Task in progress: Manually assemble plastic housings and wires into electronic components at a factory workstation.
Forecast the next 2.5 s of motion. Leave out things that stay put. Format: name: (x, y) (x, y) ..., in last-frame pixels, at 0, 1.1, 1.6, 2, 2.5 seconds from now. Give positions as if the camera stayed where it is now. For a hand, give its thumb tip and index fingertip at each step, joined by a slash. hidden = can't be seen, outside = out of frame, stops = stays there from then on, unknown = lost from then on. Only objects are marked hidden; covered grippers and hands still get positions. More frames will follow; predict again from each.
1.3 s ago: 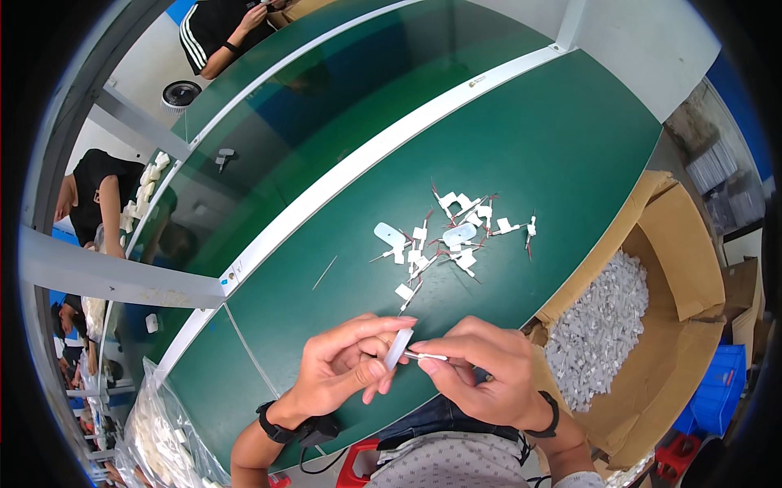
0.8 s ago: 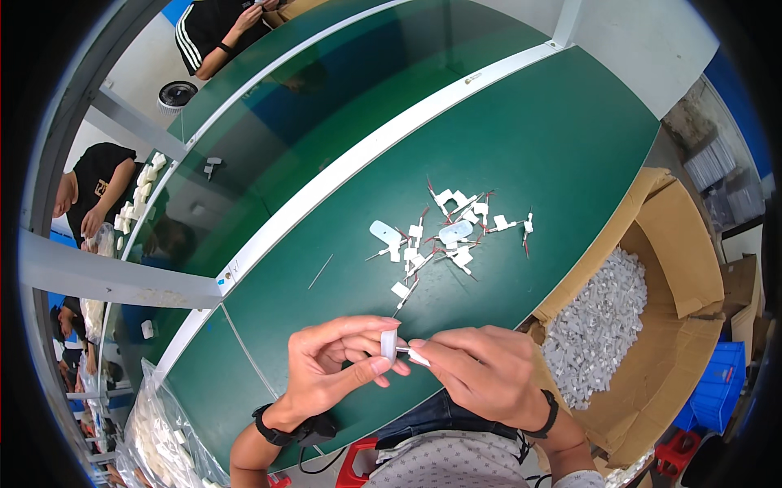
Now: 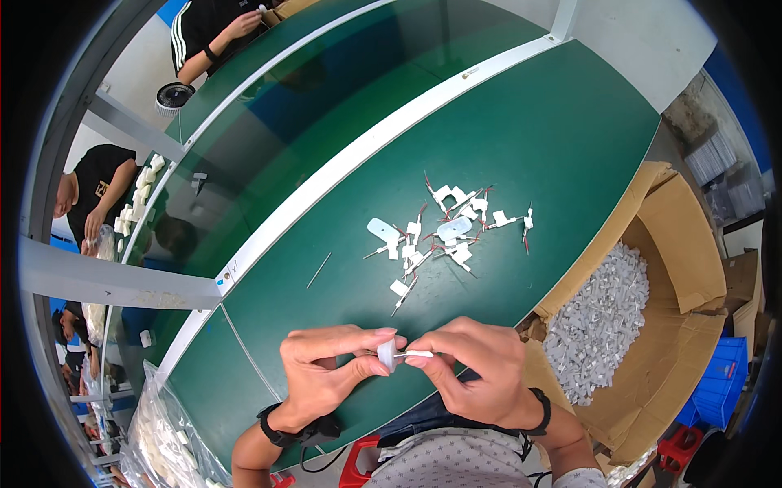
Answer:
translucent white plastic housing: (387, 355) (411, 370) (388, 360) (329, 260) (455, 336)
small white component with wires: (419, 354) (447, 353) (401, 341) hidden hidden
left hand: (392, 367)/(391, 333) (414, 378)/(407, 349) (395, 367)/(390, 343) (331, 269)/(323, 247) (450, 359)/(443, 342)
right hand: (415, 355)/(419, 346) (432, 355)/(431, 342) (456, 343)/(462, 294) (543, 319)/(545, 288) (475, 342)/(470, 319)

